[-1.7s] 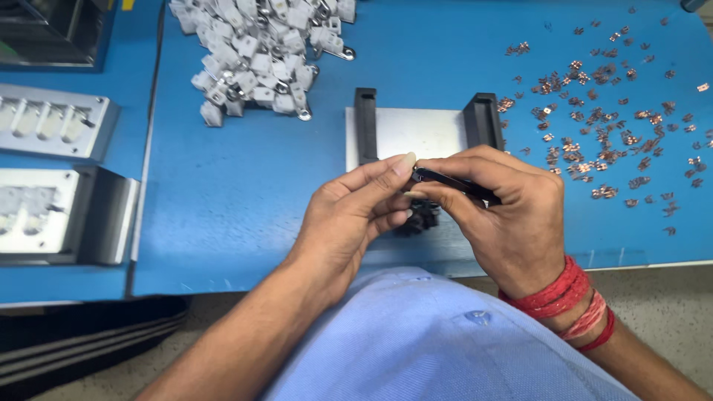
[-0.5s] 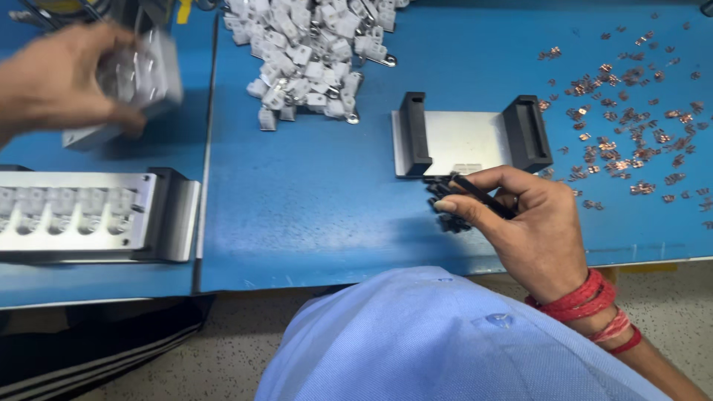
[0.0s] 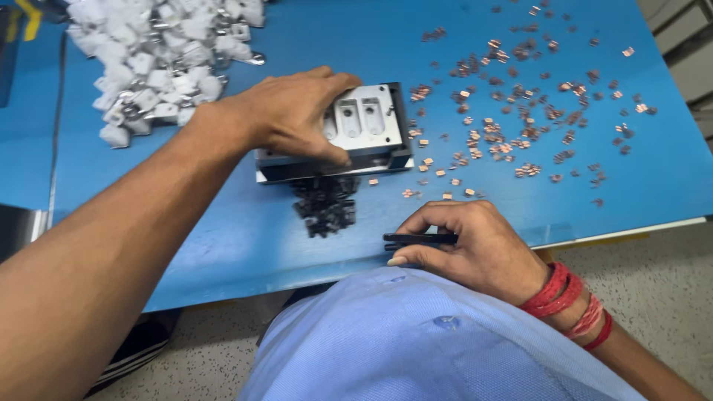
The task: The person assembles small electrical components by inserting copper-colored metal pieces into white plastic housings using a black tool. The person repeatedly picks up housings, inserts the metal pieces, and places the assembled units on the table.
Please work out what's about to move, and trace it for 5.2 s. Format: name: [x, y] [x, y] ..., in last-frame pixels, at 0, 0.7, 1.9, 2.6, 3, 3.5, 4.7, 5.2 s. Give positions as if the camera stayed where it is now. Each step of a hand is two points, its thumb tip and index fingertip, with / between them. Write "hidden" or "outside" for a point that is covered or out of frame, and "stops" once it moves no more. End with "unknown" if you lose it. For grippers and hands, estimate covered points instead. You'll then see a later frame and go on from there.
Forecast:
black tweezers: [421, 238] [395, 214] [389, 208] [414, 167] [394, 171] [423, 183] [421, 152] [444, 190]
white plastic housing: hidden hidden [226, 164] [341, 192] [352, 197] [346, 195] [312, 142] [300, 128]
left hand: [338, 168]/[350, 82] [371, 154]/[359, 76] [232, 167]/[205, 129] [321, 177]/[343, 147] [320, 193]/[358, 180] [353, 207]/[354, 192] [308, 160]/[309, 130] [301, 148]/[288, 122]
right hand: [399, 264]/[402, 244] [368, 237]/[376, 213] [364, 239]/[372, 229] [380, 184]/[386, 174] [357, 206]/[372, 203] [407, 195]/[417, 171] [388, 166]/[397, 143] [428, 194]/[421, 182]

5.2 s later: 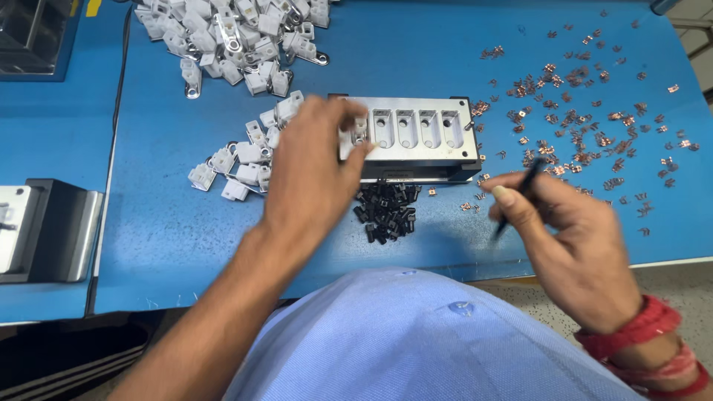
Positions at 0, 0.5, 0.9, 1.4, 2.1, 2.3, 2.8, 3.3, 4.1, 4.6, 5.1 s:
black tweezers: [517, 198] [462, 204] [457, 210] [453, 178] [437, 212] [475, 174] [487, 172] [459, 194] [516, 182] [582, 171] [490, 203]
white plastic housing: hidden hidden hidden hidden [316, 167] [329, 146] [383, 180] [396, 194] [397, 191] [384, 124] [377, 122]
small black plastic plunger: hidden hidden [422, 194] [406, 177] [397, 225] [426, 186] [434, 186] hidden hidden hidden hidden
left hand: [370, 149]/[358, 121] [420, 202]/[410, 194] [417, 189]/[412, 175] [389, 174]/[402, 162] [305, 176]/[317, 148] [338, 171]/[335, 139] [388, 194]/[390, 164] [409, 207]/[412, 188] [404, 212]/[411, 190] [402, 119]/[381, 68] [424, 199]/[398, 187]
right hand: [502, 201]/[490, 189] [443, 208]/[448, 196] [435, 205]/[440, 193] [423, 185]/[436, 153] [409, 234]/[404, 217] [439, 194]/[435, 175] [455, 196]/[450, 172] [441, 203]/[434, 192] [490, 194]/[489, 170] [555, 181]/[552, 160] [454, 218]/[468, 203]

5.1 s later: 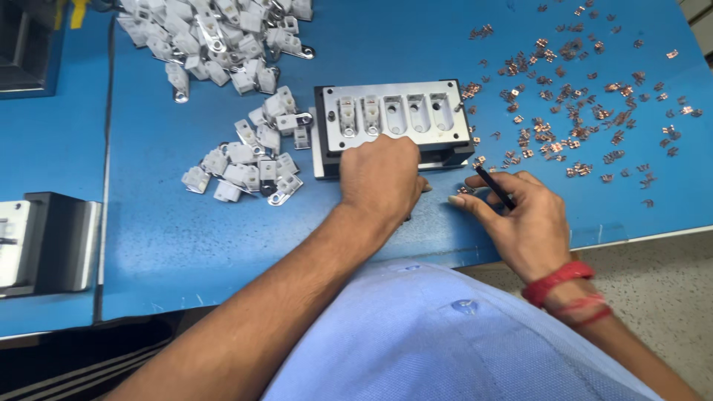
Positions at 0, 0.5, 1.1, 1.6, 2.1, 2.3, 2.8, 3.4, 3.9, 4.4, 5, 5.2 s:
black tweezers: [496, 187] [508, 181] [527, 147] [470, 190] [450, 143] [459, 202] [502, 178] [563, 168] [504, 188] [521, 164] [486, 176] [470, 177]
white plastic housing: hidden hidden hidden [280, 178] [391, 176] [395, 185] [406, 189] [392, 113] [400, 109] stops
small black plastic plunger: hidden hidden [464, 169] [428, 206] hidden hidden hidden hidden hidden hidden hidden hidden
small black plastic plunger: hidden hidden hidden hidden hidden hidden hidden hidden hidden [450, 166] [431, 166] [411, 176]
left hand: [427, 187]/[400, 177] [436, 192]/[412, 184] [452, 168]/[450, 191] [303, 186]/[278, 171] [403, 196]/[403, 154] [412, 196]/[411, 169] [423, 201]/[427, 169] [396, 146]/[385, 121] [413, 222]/[400, 211] [427, 152]/[431, 161] [412, 150]/[422, 160] [365, 180]/[353, 171]
right hand: [460, 205]/[473, 188] [479, 194]/[479, 183] [478, 177]/[477, 142] [438, 211]/[432, 197] [414, 178]/[416, 162] [446, 214]/[443, 196] [479, 193]/[483, 167] [542, 168]/[536, 150] [469, 208]/[479, 186] [479, 183]/[473, 160] [433, 176]/[448, 146] [416, 189]/[426, 156]

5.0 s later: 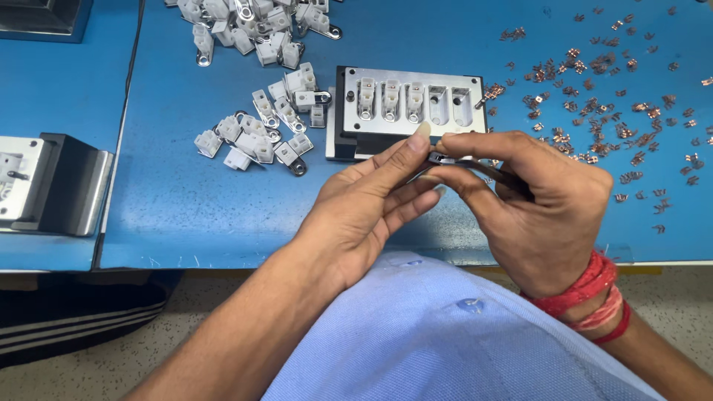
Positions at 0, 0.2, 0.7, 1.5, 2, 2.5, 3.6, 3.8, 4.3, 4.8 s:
black tweezers: [490, 173] [475, 174] [505, 141] [534, 190] [586, 180] [634, 169] [527, 186] [520, 186] [497, 181] [482, 181]
white plastic housing: hidden hidden [320, 126] [450, 175] [440, 160] [441, 98] stops
small black plastic plunger: [437, 158] [415, 166] [428, 159] hidden hidden hidden hidden hidden hidden hidden
small black plastic plunger: hidden hidden hidden hidden hidden hidden hidden hidden [447, 175] [437, 190]
left hand: [420, 140]/[430, 153] [370, 168]/[360, 158] [334, 150]/[322, 116] [466, 188]/[475, 161] [460, 170]/[467, 140] [451, 107]/[439, 51] [436, 209]/[445, 193] [454, 176]/[440, 142] [431, 169]/[419, 144] [375, 162]/[358, 141]
right hand: [436, 168]/[455, 138] [419, 180]/[432, 148] [437, 173]/[451, 136] [512, 204]/[505, 187] [549, 183]/[558, 161] [609, 165]/[606, 150] [487, 198]/[505, 182] [482, 197]/[493, 182] [449, 188]/[454, 163] [448, 206]/[451, 186]

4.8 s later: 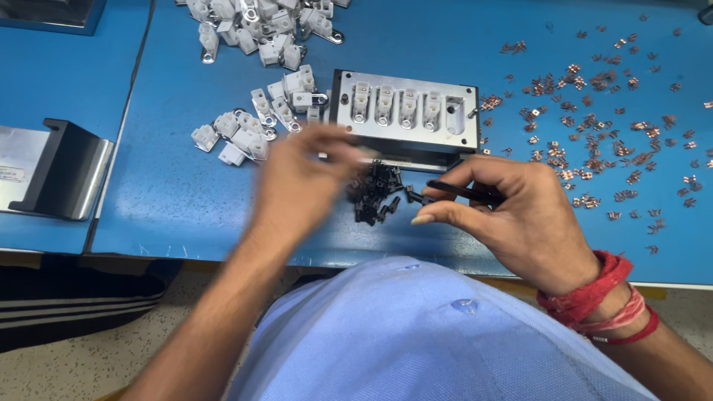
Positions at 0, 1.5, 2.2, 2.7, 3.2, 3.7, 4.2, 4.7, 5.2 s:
black tweezers: [466, 193] [601, 134] [553, 217] [523, 221] [522, 222] [485, 228] [501, 219] [475, 175] [437, 206]
five-slot metal jig plate: [407, 108] [407, 108] [405, 111] [48, 111] outside stops
white plastic housing: hidden hidden hidden hidden hidden hidden [290, 167] [290, 167] [285, 187]
small black plastic plunger: hidden hidden hidden hidden hidden hidden hidden [428, 182] [400, 215]
left hand: [363, 167]/[348, 145] [452, 136]/[445, 105] [414, 126]/[415, 139] [7, 134]/[31, 122] [48, 162]/[34, 161] [356, 196]/[340, 167] [420, 214]/[428, 207] [415, 177]/[421, 166] [315, 184]/[304, 174]
right hand: [431, 216]/[436, 196] [552, 136]/[573, 118] [526, 215]/[523, 206] [491, 221]/[504, 209] [490, 222]/[499, 211] [461, 229]/[467, 219] [469, 224]/[475, 208] [434, 190]/[445, 157] [415, 223]/[419, 211]

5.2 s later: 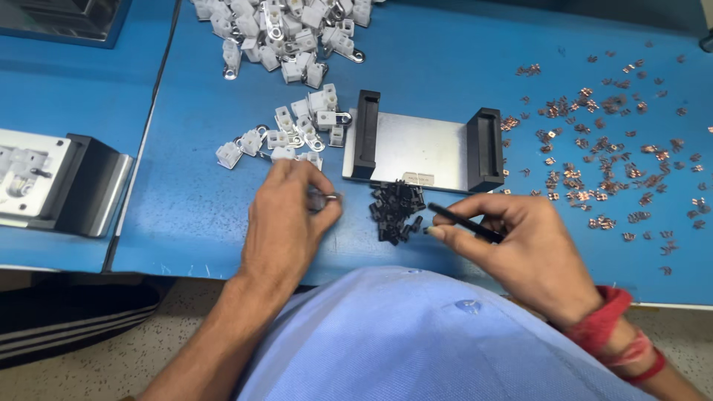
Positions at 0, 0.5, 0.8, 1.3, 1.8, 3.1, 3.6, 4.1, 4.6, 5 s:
black tweezers: [466, 223] [485, 178] [579, 203] [584, 193] [598, 232] [483, 183] [458, 190] [491, 187] [488, 221] [523, 217]
white plastic housing: [317, 200] [443, 211] [434, 212] [328, 200] [318, 204] stops
white plastic housing: hidden hidden hidden [311, 157] [311, 157] [311, 157] [338, 149] [428, 199] [444, 213] [420, 213]
small black plastic plunger: [428, 231] [454, 194] hidden hidden hidden hidden hidden hidden hidden hidden
small black plastic plunger: hidden hidden hidden hidden hidden [441, 181] [417, 199] hidden hidden hidden
left hand: [342, 198]/[330, 187] [448, 194]/[453, 188] [444, 221]/[436, 198] [340, 215]/[337, 184] [411, 209]/[400, 196] [422, 169]/[402, 161] [353, 156]/[342, 139] [431, 218]/[433, 179] [455, 225]/[460, 197] [436, 234]/[436, 206]
right hand: [444, 239]/[446, 227] [467, 210]/[467, 195] [531, 216]/[534, 193] [566, 193]/[552, 185] [558, 243]/[574, 240] [435, 191]/[445, 172] [418, 213]/[431, 210] [448, 208]/[459, 195] [479, 226]/[473, 218] [491, 221]/[499, 204]

